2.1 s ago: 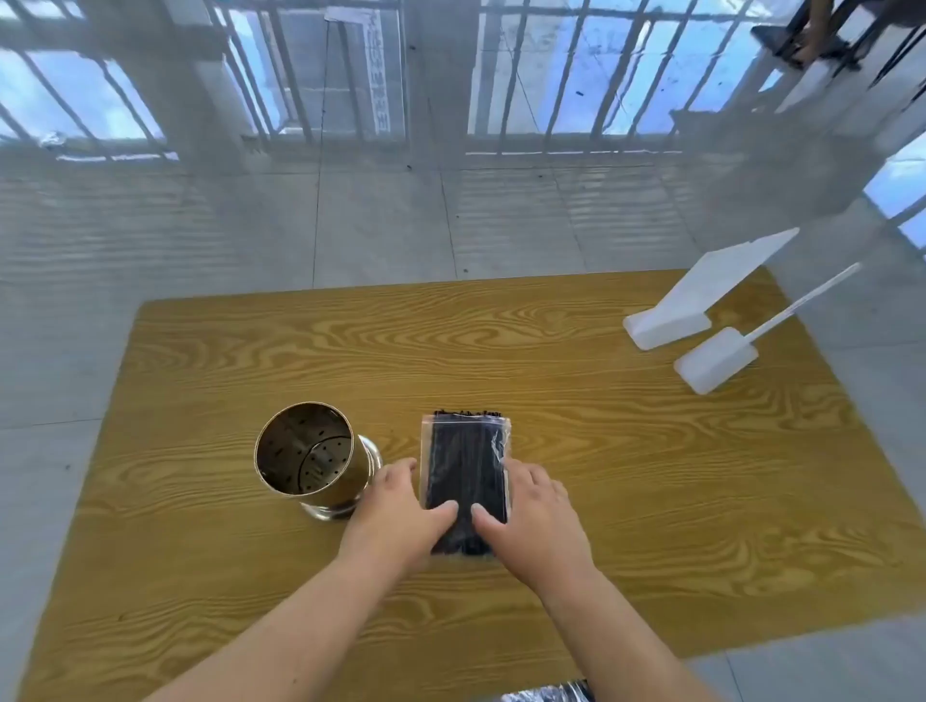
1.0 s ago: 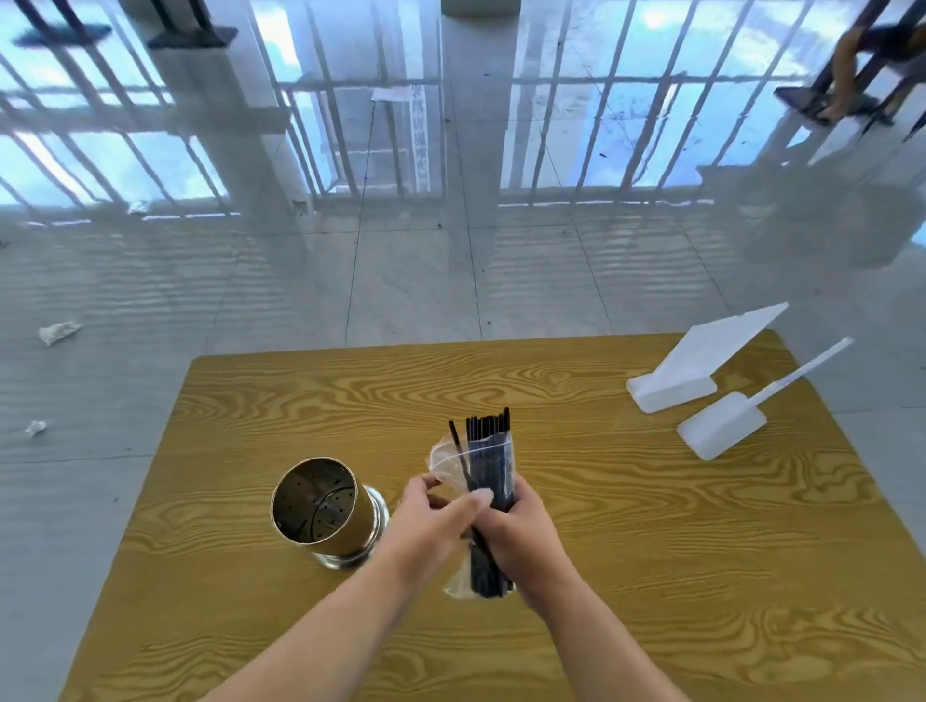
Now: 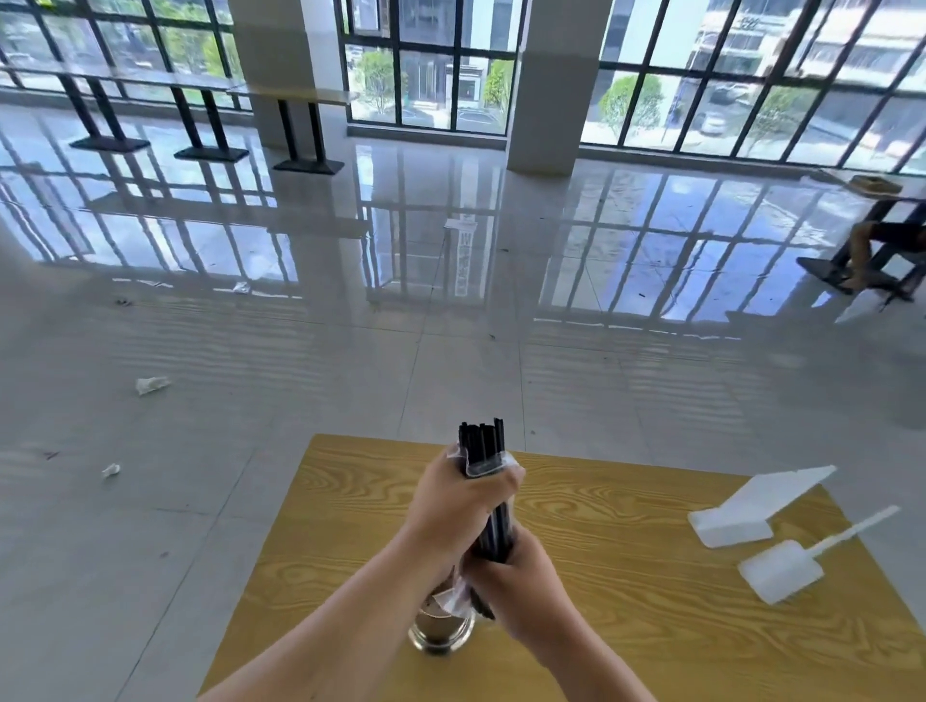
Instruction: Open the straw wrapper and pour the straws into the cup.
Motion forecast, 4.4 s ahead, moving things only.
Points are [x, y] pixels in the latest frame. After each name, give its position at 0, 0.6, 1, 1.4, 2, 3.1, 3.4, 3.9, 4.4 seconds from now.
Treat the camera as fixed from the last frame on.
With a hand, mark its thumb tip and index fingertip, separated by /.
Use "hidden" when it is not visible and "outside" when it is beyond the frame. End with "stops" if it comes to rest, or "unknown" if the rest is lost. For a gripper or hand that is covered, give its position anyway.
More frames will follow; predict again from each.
clear plastic straw bag: [480, 528] [481, 481] [487, 516] [488, 582] [485, 620] [493, 624] [494, 620] [494, 621] [520, 620]
large bundle of black straws: [489, 514] [536, 467] [531, 507] [520, 581] [511, 617] [515, 622] [515, 617] [459, 583] [451, 586]
left hand: [519, 474]/[505, 481] [527, 445]/[526, 437] [513, 482]/[522, 493] [512, 549]/[523, 575] [492, 577]/[515, 616] [497, 581]/[526, 632] [498, 577]/[528, 631] [494, 571]/[529, 628] [533, 593]/[543, 617]
right hand: [466, 571]/[468, 563] [461, 503]/[464, 490] [481, 546]/[473, 523] [499, 621]/[470, 596] [489, 658]/[487, 650] [487, 648]/[499, 645] [488, 642]/[500, 641] [478, 635]/[506, 639] [525, 646]/[521, 640]

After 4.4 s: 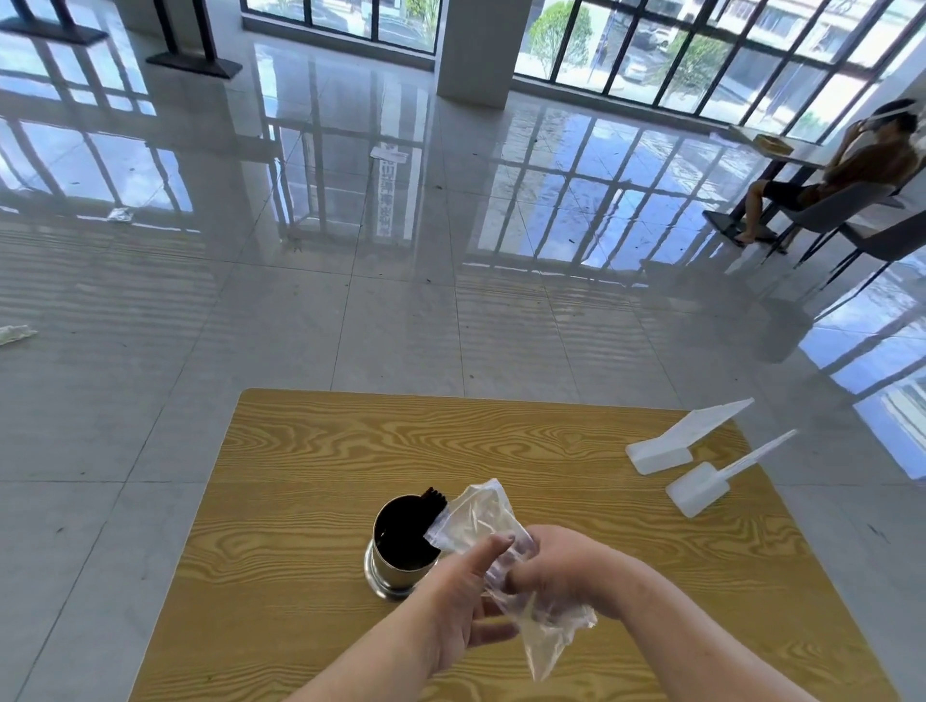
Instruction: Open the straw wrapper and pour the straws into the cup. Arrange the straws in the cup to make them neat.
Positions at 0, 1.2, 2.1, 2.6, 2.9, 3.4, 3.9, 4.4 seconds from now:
clear plastic straw bag: [509, 569] [541, 564] stops
large bundle of black straws: [412, 531] [412, 531] [431, 554] [441, 556] [444, 555] [450, 559] [465, 561] [465, 561]
left hand: [519, 542]/[525, 561] [449, 483]/[453, 466] [424, 543]/[411, 525] [443, 528]/[437, 535] [443, 524]/[434, 520] [450, 507]/[449, 503] [481, 475]/[488, 469] [496, 436]/[503, 435]
right hand: [515, 592]/[508, 586] [482, 572]/[483, 538] [459, 533]/[458, 527] [460, 523]/[457, 534] [464, 518]/[458, 521] [462, 511]/[453, 511] [480, 473]/[469, 482] [483, 462]/[474, 461]

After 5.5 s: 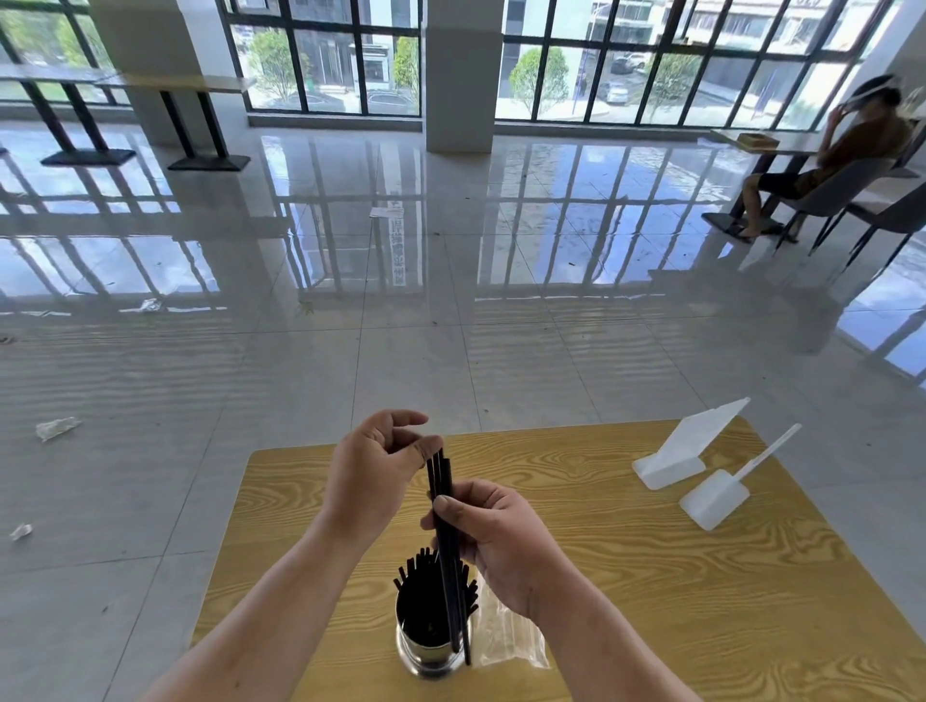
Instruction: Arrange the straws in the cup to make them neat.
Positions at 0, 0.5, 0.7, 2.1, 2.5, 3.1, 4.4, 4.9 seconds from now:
small bunch of black straws: [449, 550] [452, 528] [457, 524] [475, 492] [468, 493] [457, 465] [460, 478] hidden
left hand: [439, 439]/[426, 418] [459, 461]/[458, 471] [447, 446]/[452, 455] [467, 519]/[463, 504] [465, 509]/[464, 510] [446, 479]/[449, 483] [455, 514]/[455, 526] [413, 574]/[408, 540]
right hand: [430, 503]/[426, 500] [444, 485]/[431, 487] [449, 485]/[440, 487] [470, 462]/[467, 461] [465, 462]/[459, 465] [472, 481]/[460, 453] [450, 457]/[444, 482] [431, 576]/[438, 574]

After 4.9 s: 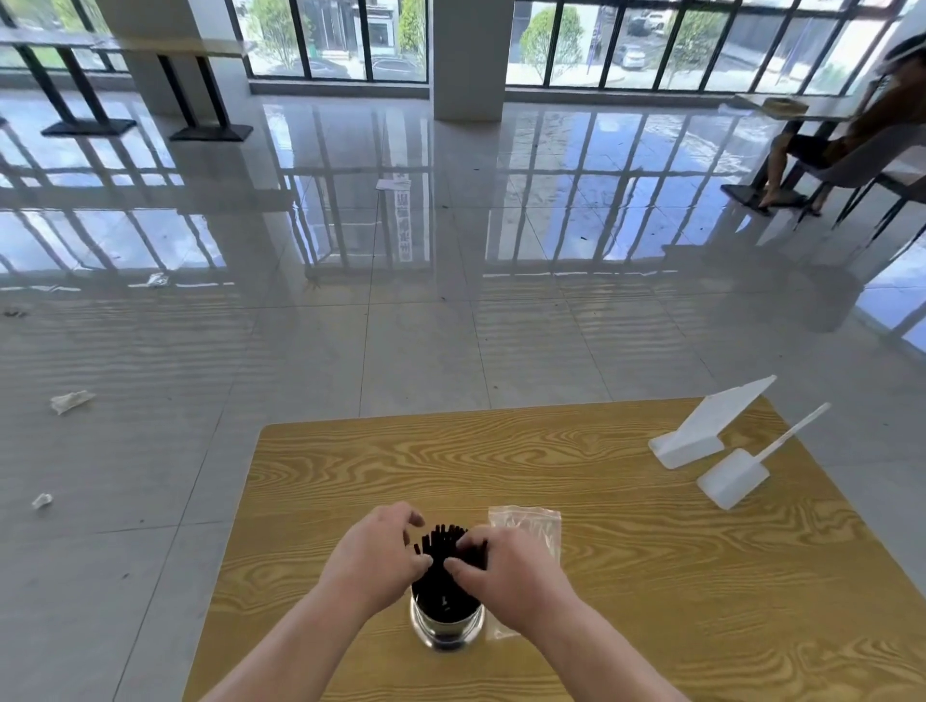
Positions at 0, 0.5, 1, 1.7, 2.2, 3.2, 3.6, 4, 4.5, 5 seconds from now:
small bunch of black straws: hidden hidden hidden hidden [447, 519] [454, 455] [462, 477] [464, 482] [495, 470] [489, 480]
left hand: [429, 552]/[423, 518] [439, 545]/[434, 541] [447, 546]/[444, 533] [455, 542]/[455, 547] [458, 508]/[451, 506] [471, 421]/[468, 431] [475, 440]/[469, 463] [475, 441]/[471, 464] [485, 455]/[499, 447] [480, 496]/[500, 505]
right hand: [448, 556]/[455, 553] [452, 549]/[464, 525] [463, 543]/[458, 529] [471, 542]/[462, 537] [474, 529]/[465, 514] [438, 450]/[425, 465] [445, 458]/[427, 470] [451, 466]/[432, 479] [484, 449]/[463, 465] [484, 448]/[462, 457]

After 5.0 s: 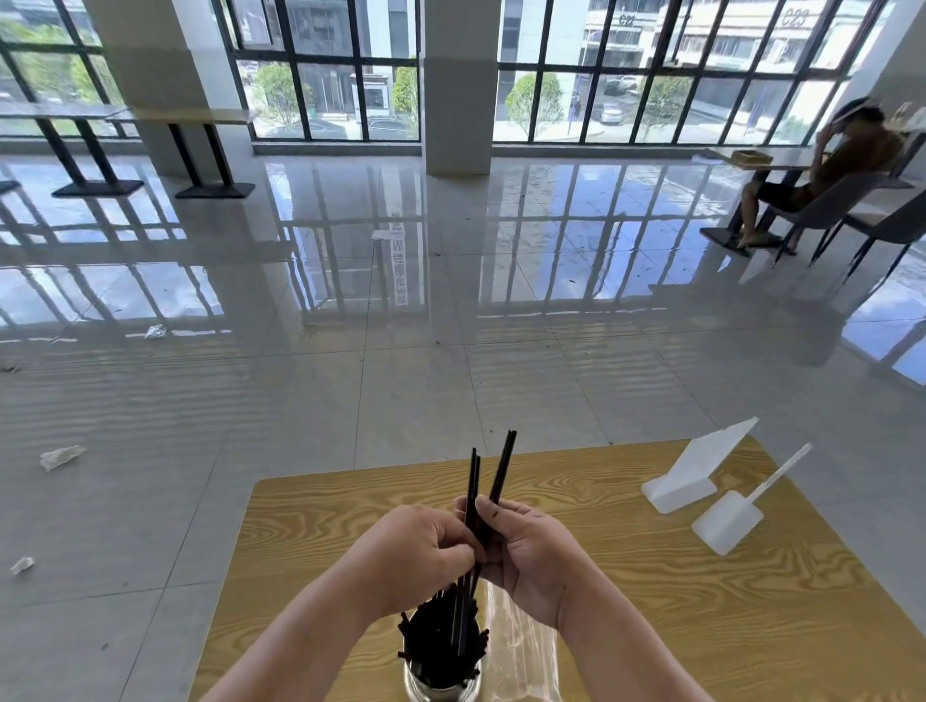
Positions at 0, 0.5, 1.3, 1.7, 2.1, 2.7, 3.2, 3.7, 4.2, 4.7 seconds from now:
small bunch of black straws: [477, 536] [475, 527] [460, 563] [454, 594] [505, 544] [523, 510] [477, 508] [463, 537] [444, 576] hidden
single black straw: hidden hidden hidden [432, 486] [465, 468] hidden hidden hidden hidden hidden
left hand: [468, 552]/[489, 561] [461, 553]/[471, 562] [467, 484]/[463, 488] [417, 440]/[417, 459] [453, 485]/[447, 477] [528, 591]/[503, 513] [479, 481]/[461, 461] [472, 516]/[474, 524] [461, 567]/[457, 565] [449, 602]/[442, 607]
right hand: [472, 503]/[451, 512] [461, 509]/[445, 512] [439, 536]/[430, 543] [432, 575]/[426, 583] [496, 508]/[477, 511] [520, 476]/[508, 468] [449, 505]/[436, 504] [450, 548]/[454, 559] [440, 600]/[446, 615] [461, 617]/[466, 635]

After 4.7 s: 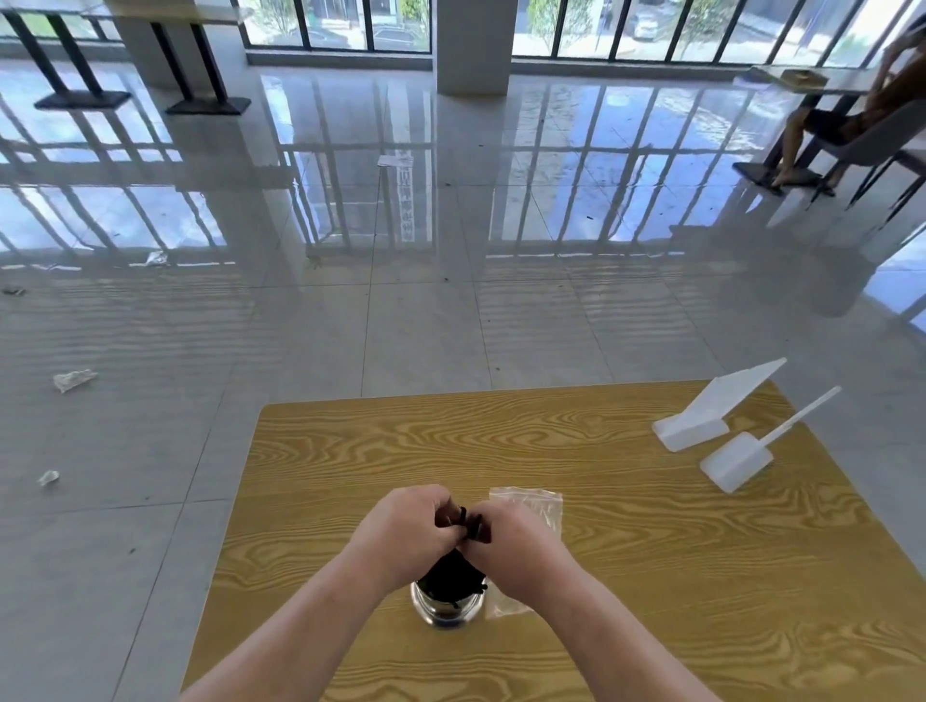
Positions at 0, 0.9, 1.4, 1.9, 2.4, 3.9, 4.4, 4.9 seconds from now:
large bundle of black straws: [450, 570] [464, 556] [458, 549] [454, 545] [454, 547] [447, 565] stops
small bunch of black straws: hidden hidden hidden hidden hidden [456, 476] [461, 478] [509, 472]
left hand: [459, 526]/[452, 530] [439, 545]/[448, 544] [457, 523]/[451, 496] [442, 525]/[445, 520] [436, 525]/[428, 525] [458, 423]/[462, 440] [464, 409]/[469, 433] [374, 338]/[406, 344]
right hand: [471, 540]/[475, 557] [475, 545]/[466, 544] [465, 525]/[465, 500] [466, 525]/[459, 516] [470, 518]/[469, 506] [427, 451]/[406, 468] [434, 449]/[406, 463] [492, 442]/[463, 454]

